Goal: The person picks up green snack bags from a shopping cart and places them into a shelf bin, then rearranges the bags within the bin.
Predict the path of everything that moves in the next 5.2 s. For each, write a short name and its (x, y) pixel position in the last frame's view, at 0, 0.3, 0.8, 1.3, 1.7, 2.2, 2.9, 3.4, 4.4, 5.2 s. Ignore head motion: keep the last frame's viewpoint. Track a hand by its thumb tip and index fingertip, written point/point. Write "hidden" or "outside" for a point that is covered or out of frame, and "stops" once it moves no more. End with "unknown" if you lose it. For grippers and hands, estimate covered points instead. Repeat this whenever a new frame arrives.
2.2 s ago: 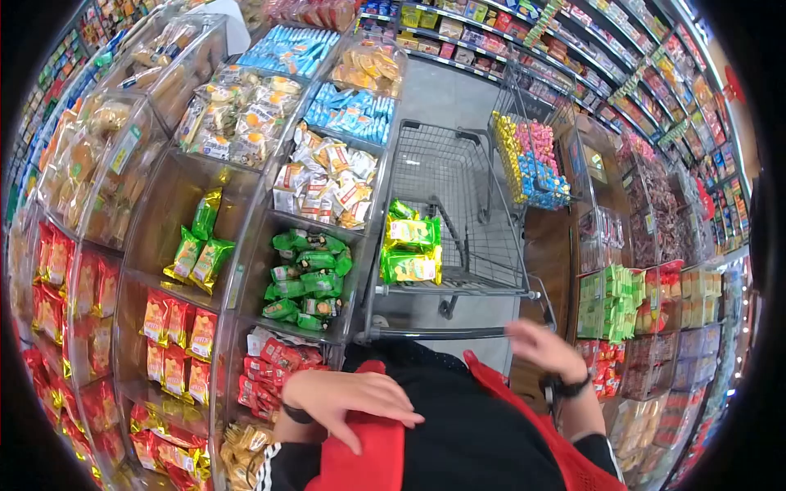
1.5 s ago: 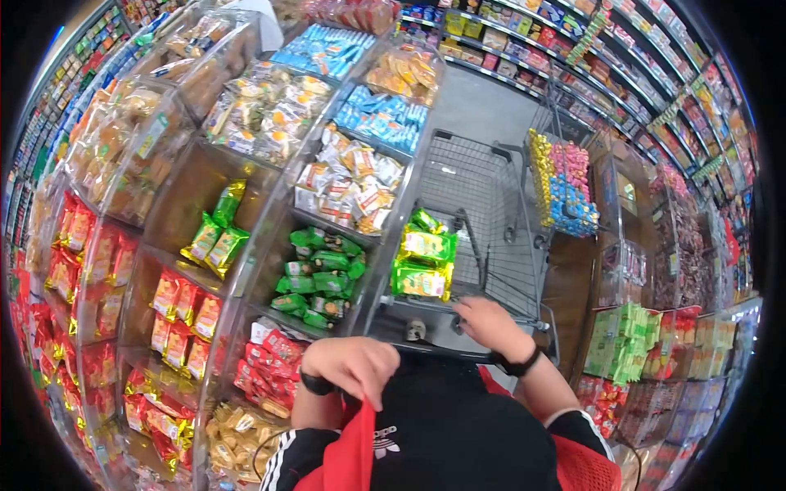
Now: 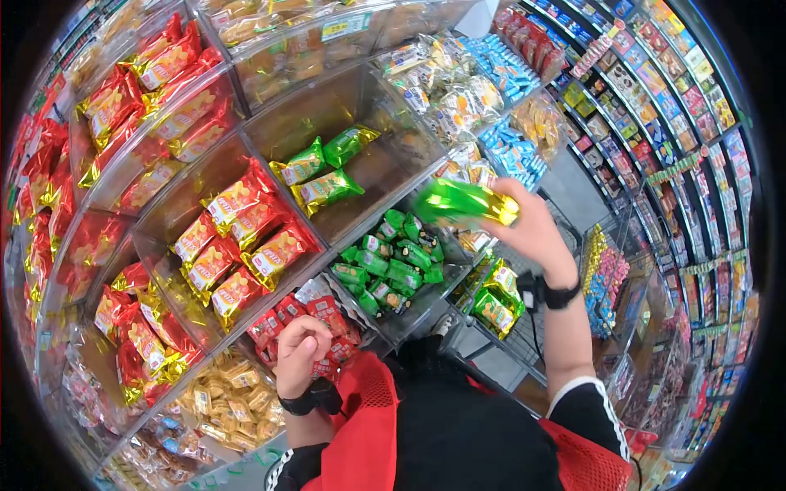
green and gold snack bag: (464, 203) (354, 172) (339, 209) stops
green and gold snack bag: (509, 284) (509, 284) (509, 284) (509, 284) (509, 284) (509, 284) (509, 284) (509, 284) (509, 284) (529, 218)
left hand: (310, 340)/(327, 335) (289, 332)/(305, 327) (278, 325)/(293, 320) (279, 324)/(292, 319) (275, 315)/(289, 311) (275, 316)/(290, 310) (285, 316)/(296, 310) (276, 314)/(289, 310) (339, 308)/(345, 305) (375, 356)/(382, 347)
right hand: (487, 224)/(494, 191) (376, 171)/(370, 147) (348, 193)/(342, 185) (334, 174)/(321, 165) (338, 196)/(322, 181) (326, 187)/(305, 178) (373, 152)/(343, 130) (355, 144)/(336, 128) (531, 269)/(530, 264) (529, 246)/(546, 216)

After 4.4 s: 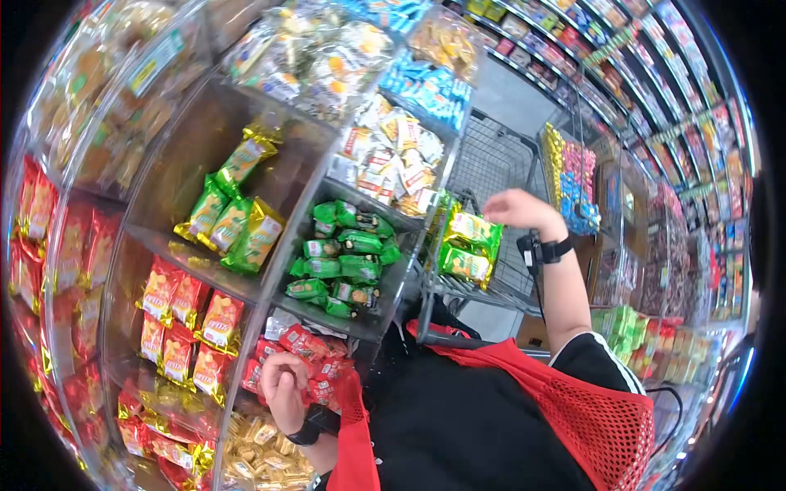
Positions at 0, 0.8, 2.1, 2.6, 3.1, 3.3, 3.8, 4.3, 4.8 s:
green and gold snack bag: (473, 228) (466, 172) (255, 243) stops
left hand: (285, 375)/(294, 361) (337, 417)/(343, 401) (260, 422)/(264, 412) (262, 422)/(264, 411) (287, 405)/(293, 393) (308, 395)/(314, 383) (336, 397)/(343, 387) (323, 408)/(332, 399) (303, 406)/(310, 396)
right hand: (489, 221)/(486, 214) (474, 206)/(485, 162) (268, 240)/(240, 232) (242, 262)/(234, 229) (370, 181)/(343, 151) (484, 215)/(479, 190) (482, 277)/(479, 256) (478, 276)/(478, 264) (503, 241)/(504, 223)

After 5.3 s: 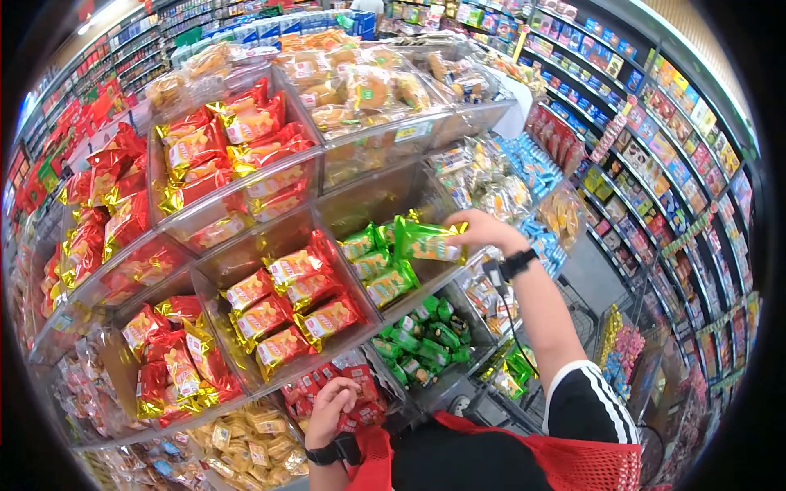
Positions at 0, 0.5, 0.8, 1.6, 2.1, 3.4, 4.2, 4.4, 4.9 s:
green and gold snack bag: (430, 241) (376, 257) stops
green and gold snack bag: (507, 384) (507, 384) (507, 384) (507, 384) (510, 381) (362, 233) stops
left hand: (348, 391)/(356, 387) (326, 389)/(333, 385) (338, 388)/(345, 385) (432, 397)/(438, 393) (437, 402)/(442, 401) (321, 385)/(329, 381) (403, 389)/(410, 386) (428, 391)/(433, 389) (452, 395)/(455, 392)
right hand: (449, 244)/(447, 226) (381, 250)/(373, 241) (415, 225)/(408, 207) (519, 397)/(518, 382) (510, 397)/(512, 384) (363, 221)/(370, 215) (552, 345)/(557, 328) (531, 373)/(542, 351) (541, 366)/(550, 353)

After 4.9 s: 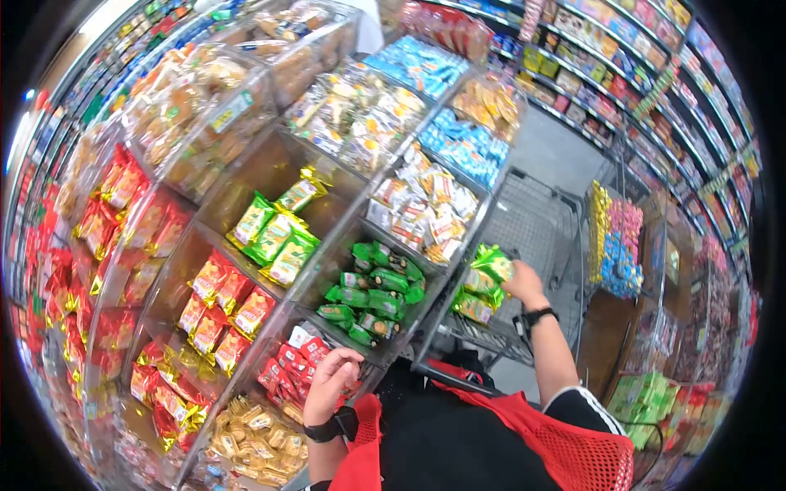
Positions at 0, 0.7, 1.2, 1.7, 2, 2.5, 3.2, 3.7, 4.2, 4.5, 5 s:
green and gold snack bag: (494, 264) (289, 252) (280, 257) (291, 252) stops
green and gold snack bag: hidden hidden hidden (477, 288) (486, 282) (481, 280) (268, 206) (267, 242) (270, 233) stops
left hand: (352, 365)/(359, 359) (200, 465)/(185, 455) unknown
right hand: (505, 284)/(513, 266) (305, 248)/(276, 231) (283, 271)/(271, 247) (485, 251)/(491, 226) (502, 303)/(505, 277) (485, 297)/(486, 273) (304, 210)/(277, 184) (284, 221)/(253, 232) (417, 203)/(402, 179) (503, 304)/(501, 291) (477, 318)/(476, 305)

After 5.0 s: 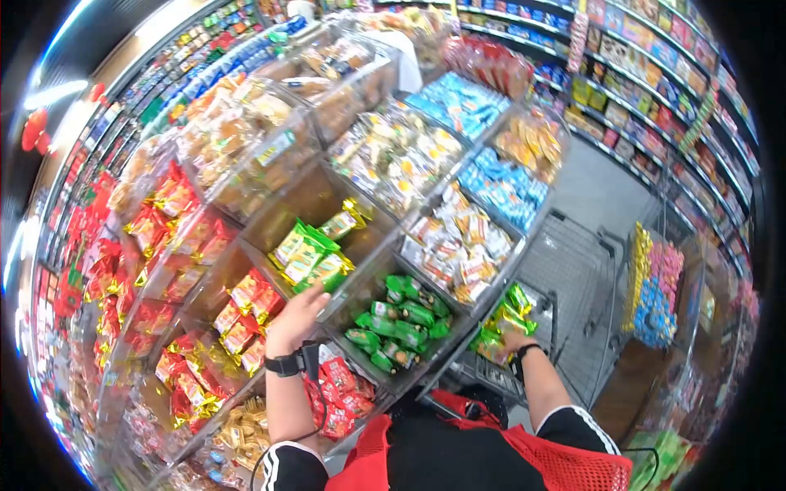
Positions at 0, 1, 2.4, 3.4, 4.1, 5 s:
green and gold snack bag: (506, 325) (293, 221) (303, 257) stops
green and gold snack bag: hidden hidden (510, 323) (488, 241) (267, 233) (280, 236)
left hand: (325, 297)/(321, 288) (282, 393)/(293, 384) (367, 370)/(377, 360) (329, 373)/(341, 364) (278, 388)/(286, 379) (357, 370)/(368, 362)
right hand: (498, 359)/(500, 347) (304, 223)/(311, 195) (518, 333)/(523, 317) (495, 268)/(506, 233) (275, 214)/(283, 194) (512, 344)/(516, 333)

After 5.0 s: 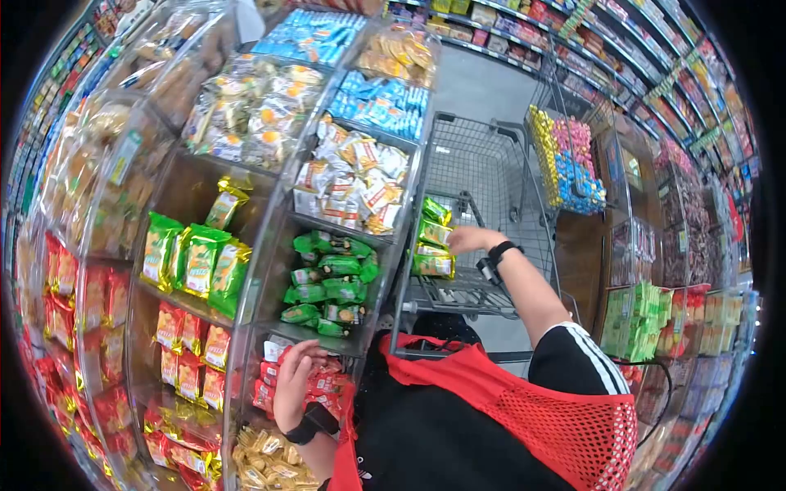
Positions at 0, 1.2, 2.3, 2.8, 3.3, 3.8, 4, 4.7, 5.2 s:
green and gold snack bag: (435, 234) (380, 182) (210, 268) (210, 268) (210, 268) (210, 268) (210, 268) (198, 240) (179, 248)
green and gold snack bag: hidden (438, 237) (438, 237) (438, 237) (438, 235) (434, 227) (435, 220) (396, 195) (224, 256)
left hand: (308, 357)/(315, 342) (381, 398)/(386, 393) (289, 388)/(295, 378) (356, 330)/(366, 324) (348, 344)/(355, 337) (266, 336)/(267, 328) (219, 318)/(211, 300) (204, 277)/(194, 237) (184, 286)/(152, 251)
right hand: (451, 256)/(448, 243) (402, 206)/(396, 169) (330, 167)/(321, 166) (475, 253)/(472, 249) (442, 243)/(447, 224) (439, 241)/(444, 223) (447, 234)/(453, 218) (422, 216)/(424, 178) (259, 258)/(226, 230)

